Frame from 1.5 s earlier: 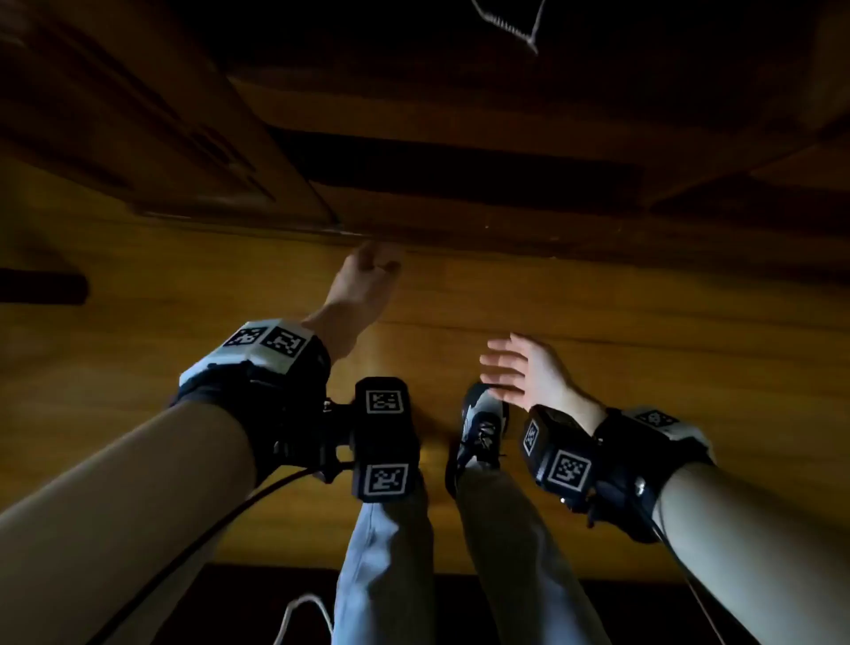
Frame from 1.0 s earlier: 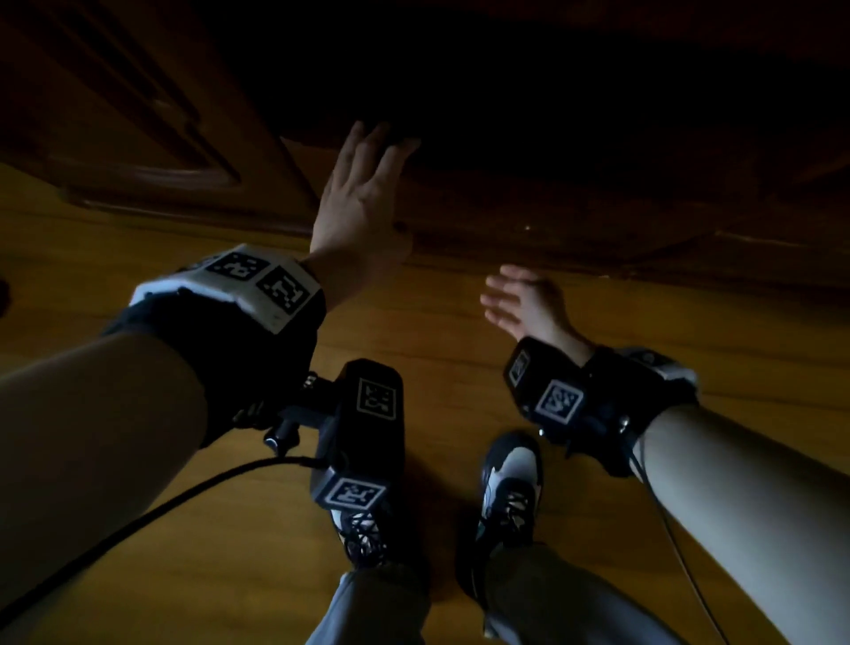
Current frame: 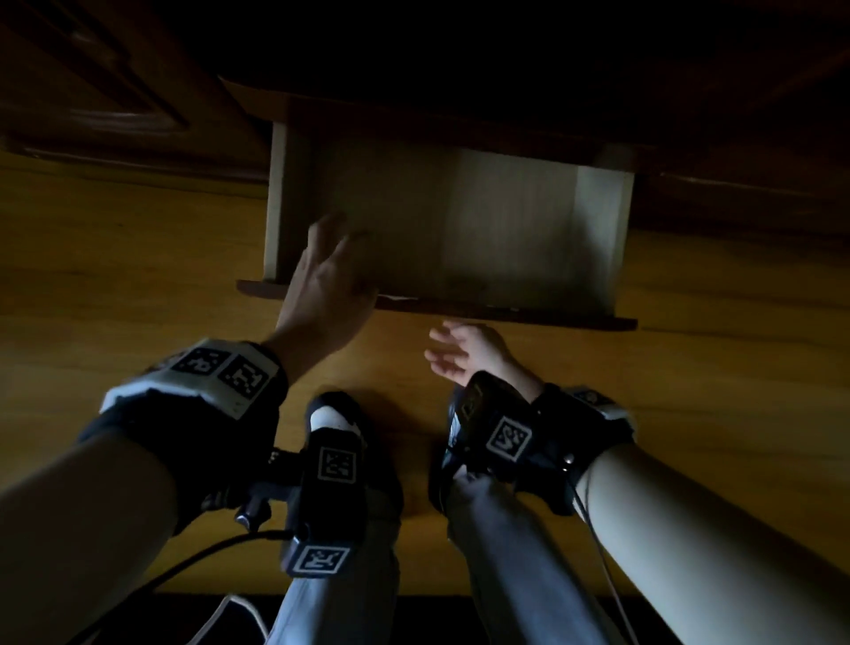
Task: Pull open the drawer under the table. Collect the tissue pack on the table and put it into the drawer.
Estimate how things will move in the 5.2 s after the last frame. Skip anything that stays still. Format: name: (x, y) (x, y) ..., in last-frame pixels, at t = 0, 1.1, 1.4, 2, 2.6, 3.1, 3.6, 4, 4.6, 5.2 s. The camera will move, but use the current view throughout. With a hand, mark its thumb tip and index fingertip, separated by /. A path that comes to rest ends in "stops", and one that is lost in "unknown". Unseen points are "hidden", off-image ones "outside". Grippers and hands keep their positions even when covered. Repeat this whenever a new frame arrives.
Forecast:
wooden drawer: (445, 233) (441, 265) (444, 266) (434, 275) stops
left hand: (366, 286)/(373, 232) (346, 389)/(355, 391) (355, 405)/(369, 385) unknown
right hand: (450, 335)/(437, 328) (486, 410)/(485, 392) (502, 407)/(502, 420) unknown

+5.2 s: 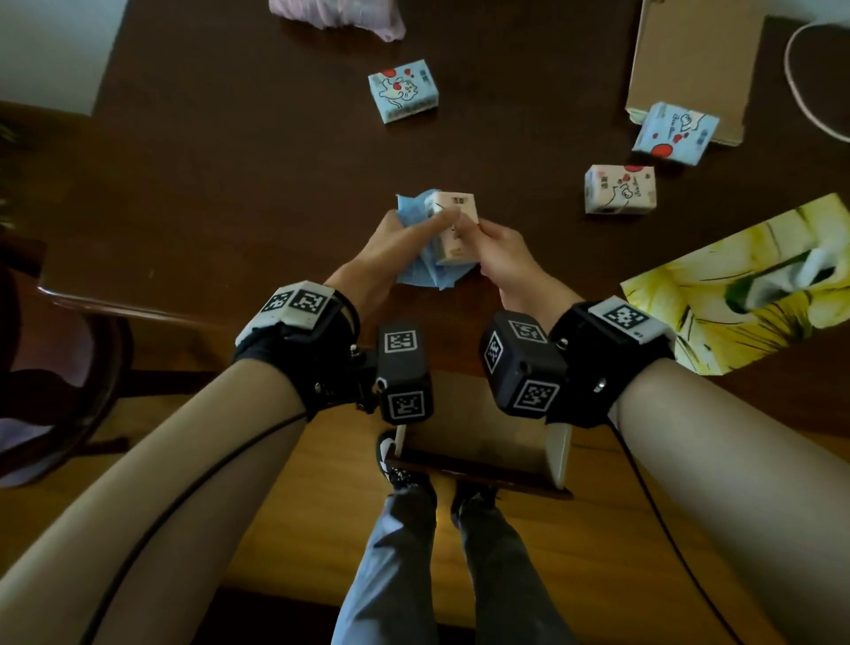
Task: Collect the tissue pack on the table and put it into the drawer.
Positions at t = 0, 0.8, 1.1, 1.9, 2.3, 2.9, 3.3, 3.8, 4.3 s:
cream pocket tissue pack: (454, 226) (433, 215) (425, 209) (428, 211) (399, 213) (335, 212) (336, 213) (333, 210) (324, 259)
blue wet wipe packet: (421, 239) (404, 229) (397, 226) (396, 225) (367, 228) (309, 230) (311, 232) (302, 224) (296, 275)
blue wet wipe packet: (442, 270) (424, 260) (419, 254) (414, 255) (388, 259) (333, 259) (334, 260) (328, 257) (323, 305)
cream pocket tissue pack: (620, 189) (547, 185) (563, 187) (563, 187) (493, 197) (466, 201) (453, 203) hidden hidden
light blue cartoon tissue pack: (675, 134) (675, 134) (676, 128) (547, 181) (480, 237) (429, 257) (429, 257) (429, 257) hidden
light blue cartoon tissue pack: (402, 90) (402, 90) (402, 90) (402, 90) (402, 90) (398, 92) (415, 114) (448, 197) (417, 263)
left hand: (462, 208)/(447, 225) (432, 204)/(405, 206) (426, 194)/(397, 202) (436, 195)/(404, 204) (400, 197)/(367, 205) (327, 196)/(306, 205) (333, 195)/(309, 206) (329, 197)/(302, 206) (320, 244)/(295, 253)
right hand: (459, 215)/(446, 223) (552, 186)/(560, 144) (627, 159)/(666, 108) (530, 167)/(555, 167) (473, 191)/(494, 194) (410, 132)/(395, 65) (411, 147)/(427, 95) (446, 237)/(455, 178) (413, 306)/(419, 240)

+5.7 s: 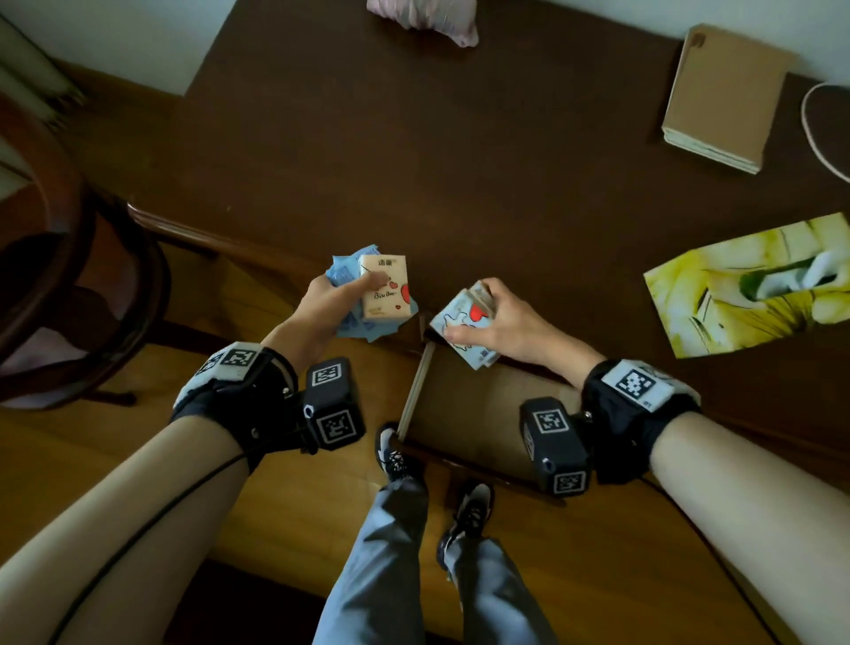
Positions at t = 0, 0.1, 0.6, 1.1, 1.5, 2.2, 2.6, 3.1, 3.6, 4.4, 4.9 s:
cream pocket tissue pack: (385, 287) (399, 321) (462, 460) (464, 452) (457, 435) hidden hidden (420, 426) stops
blue wet wipe packet: (359, 290) (372, 323) (444, 448) (451, 438) (449, 419) hidden hidden (431, 417) stops
blue wet wipe packet: (375, 324) (385, 356) hidden hidden hidden hidden hidden hidden hidden hidden hidden
cream pocket tissue pack: (478, 299) (493, 345) (554, 528) (508, 490) (503, 468) (492, 462) (476, 454) (449, 437) (436, 438) hidden hidden
light blue cartoon tissue pack: (478, 348) (499, 383) hidden hidden hidden hidden hidden hidden hidden hidden hidden
light blue cartoon tissue pack: (464, 326) (486, 358) (549, 497) (505, 464) (505, 446) (491, 441) (474, 435) (460, 432) (446, 430) (440, 435) (448, 440)
left hand: (386, 278)/(378, 281) (400, 309)/(389, 312) (462, 456)/(444, 441) (471, 447)/(443, 423) (459, 434)/(442, 412) (450, 430)/(456, 422) (437, 414)/(444, 407) (411, 400)/(416, 386) (412, 400)/(416, 388) (415, 404)/(416, 391) (443, 421)/(444, 414)
right hand: (443, 333)/(467, 294) (464, 367)/(480, 328) (527, 490)/(530, 491) (491, 458)/(493, 460) (495, 438)/(494, 440) (481, 434)/(483, 440) (465, 427)/(467, 433) (451, 419)/(460, 421) (445, 424)/(447, 429) (446, 439)/(440, 437) (527, 444)/(515, 442)

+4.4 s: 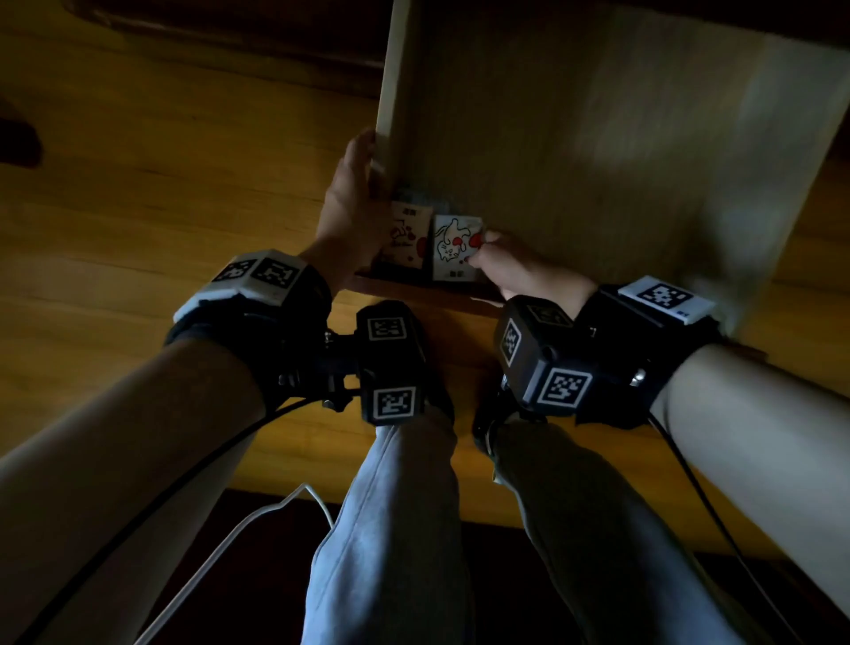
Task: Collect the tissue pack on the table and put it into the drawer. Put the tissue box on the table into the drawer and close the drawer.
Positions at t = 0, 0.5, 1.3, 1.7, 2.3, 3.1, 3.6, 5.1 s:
yellow floral tissue box: hidden hidden hidden hidden hidden hidden outside (603, 197)
left hand: (382, 175)/(385, 147) (461, 101)/(463, 97) unknown
right hand: (471, 256)/(459, 253) outside unknown

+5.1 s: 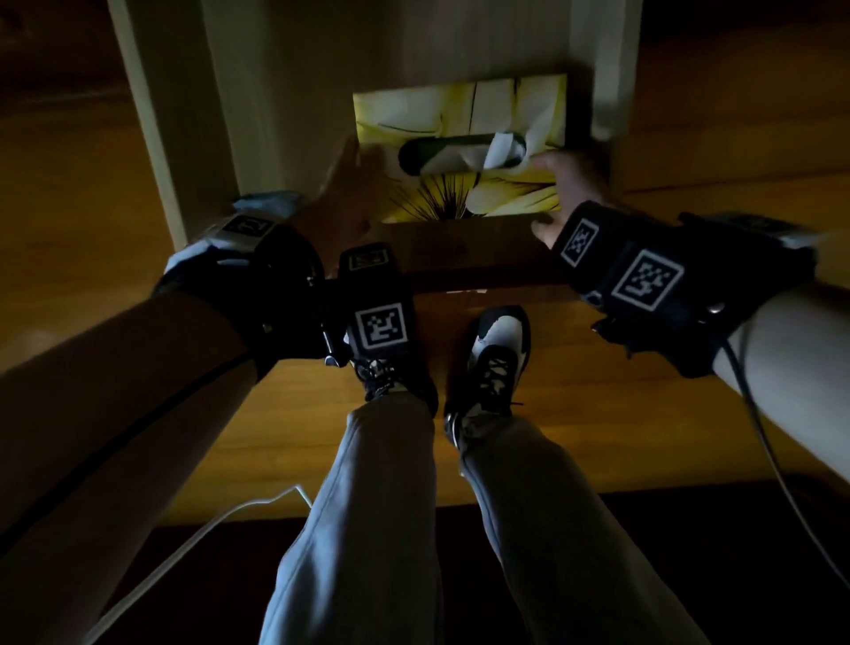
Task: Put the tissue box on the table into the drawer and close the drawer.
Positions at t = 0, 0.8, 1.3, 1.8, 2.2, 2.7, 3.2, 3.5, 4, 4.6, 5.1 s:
wooden drawer: (392, 120) (392, 120) (392, 120) (392, 120) (392, 120) (392, 120) (392, 120) (392, 120) (377, 53) (374, 44) (367, 12)
yellow floral tissue box: (461, 150) (471, 161) (474, 217) (476, 216) (496, 219) stops
left hand: (382, 163)/(377, 155) (368, 179)/(346, 113) (392, 184)/(393, 160) (396, 210)/(390, 224) (414, 230)/(409, 219) (375, 318)/(398, 326) (339, 282)/(371, 312) (340, 271)/(368, 310) (333, 170)/(368, 198) (317, 213)/(319, 190) (309, 153)/(312, 137)
right hand: (532, 172)/(520, 173) (547, 122)/(554, 72) (542, 201)/(532, 150) (620, 210)/(641, 156) (612, 230)/(585, 209) (573, 305)/(559, 291) (527, 279)/(507, 286) (538, 248)/(516, 277) (529, 156)/(513, 173) (520, 211)/(532, 180) (505, 173)/(531, 109)

